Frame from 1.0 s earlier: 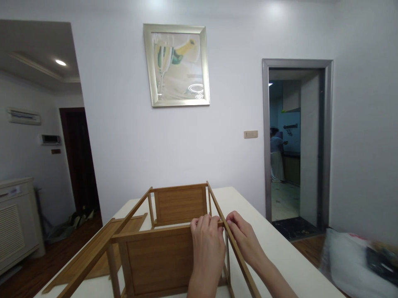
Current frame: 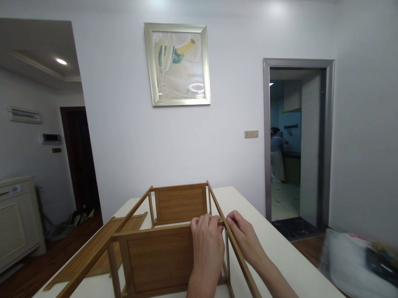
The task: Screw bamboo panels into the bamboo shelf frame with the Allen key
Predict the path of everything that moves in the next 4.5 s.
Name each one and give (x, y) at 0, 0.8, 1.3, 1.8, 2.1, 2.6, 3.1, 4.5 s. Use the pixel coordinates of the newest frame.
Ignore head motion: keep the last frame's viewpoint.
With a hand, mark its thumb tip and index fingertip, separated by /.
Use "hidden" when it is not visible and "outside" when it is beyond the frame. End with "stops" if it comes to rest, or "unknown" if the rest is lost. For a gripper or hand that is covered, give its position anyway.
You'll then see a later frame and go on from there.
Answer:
left hand: (216, 223)/(223, 222) (217, 223)/(224, 222) (218, 223)/(224, 222) (224, 253)/(223, 234) outside outside outside outside

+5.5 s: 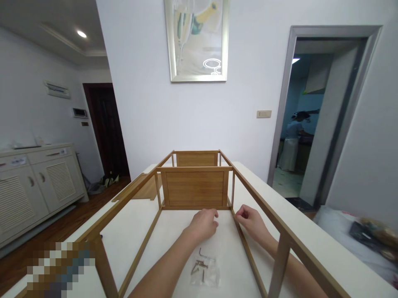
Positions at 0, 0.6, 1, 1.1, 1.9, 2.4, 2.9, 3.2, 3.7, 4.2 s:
left hand: (215, 222)/(217, 217) (226, 210)/(228, 204) (225, 211)/(227, 205) stops
right hand: (237, 216)/(240, 218) (241, 212)/(237, 210) (240, 208)/(235, 209) (239, 208)/(234, 208) (236, 210)/(231, 207) (235, 208)/(231, 210) stops

